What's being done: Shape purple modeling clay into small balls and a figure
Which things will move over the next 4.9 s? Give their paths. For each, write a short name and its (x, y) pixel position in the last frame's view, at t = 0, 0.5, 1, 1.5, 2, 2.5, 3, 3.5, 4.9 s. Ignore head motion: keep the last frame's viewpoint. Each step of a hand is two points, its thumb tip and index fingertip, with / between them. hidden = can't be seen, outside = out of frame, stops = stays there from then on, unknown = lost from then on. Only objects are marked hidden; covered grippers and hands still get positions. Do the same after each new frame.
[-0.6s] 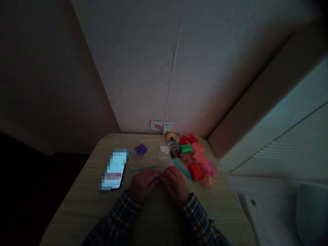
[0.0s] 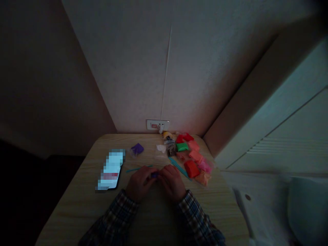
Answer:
smooth purple clay lump: (154, 175) (152, 177) (135, 170) (139, 178) hidden hidden hidden hidden hidden
bumpy purple clay figure: (156, 176) (156, 176) (156, 176) (156, 176) (156, 176) (156, 175) (154, 173) (157, 173) (145, 153)
left hand: (155, 176)/(158, 172) (153, 177)/(157, 175) (143, 165)/(143, 166) (142, 177)/(145, 173) (153, 184)/(152, 168) (155, 182)/(157, 170) (152, 177)/(155, 166) (155, 179)/(155, 163) (142, 151)/(144, 150)
right hand: (160, 175)/(158, 179) (160, 175)/(158, 179) (170, 167)/(167, 176) (169, 166)/(164, 164) (167, 168)/(164, 169) (170, 166)/(167, 169) (159, 171)/(154, 173) (159, 175)/(155, 176) (159, 156)/(161, 156)

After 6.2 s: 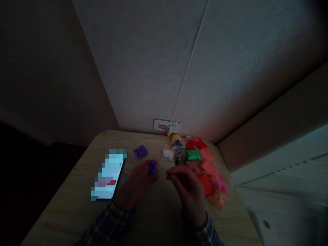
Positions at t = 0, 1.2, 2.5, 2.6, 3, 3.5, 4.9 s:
bumpy purple clay figure: (153, 169) (156, 171) (159, 173) (159, 174) (160, 174) (161, 176) (161, 180)
left hand: (148, 165)/(152, 162) (153, 169)/(155, 164) (155, 171)/(158, 166) (155, 171)/(158, 166) (156, 172)/(159, 167) (157, 174)/(159, 167) (160, 180)/(163, 174)
right hand: (172, 177)/(170, 175) (171, 178)/(169, 175) (170, 179)/(168, 177) (169, 180)/(168, 178) (168, 182)/(167, 182) (167, 181)/(168, 182) (157, 196)/(161, 168)

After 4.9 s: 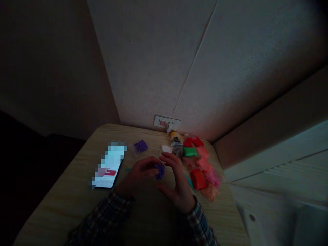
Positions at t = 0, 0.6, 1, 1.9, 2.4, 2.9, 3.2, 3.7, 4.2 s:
smooth purple clay lump: hidden (139, 175) (139, 175) (153, 172) (157, 176) (162, 180) stops
bumpy purple clay figure: (159, 172) (163, 175) (162, 178) stops
left hand: (159, 171)/(162, 166) (145, 155)/(154, 153) (147, 168)/(150, 163) (156, 176)/(157, 171) (163, 181)/(165, 180) (163, 184)/(163, 181) stops
right hand: (155, 184)/(161, 160) (158, 184)/(159, 168) (160, 185)/(159, 173) (163, 182)/(164, 169) (163, 185)/(160, 181) (167, 184)/(164, 185) (166, 186)/(162, 184) (165, 185)/(164, 186) (165, 186)/(164, 187)

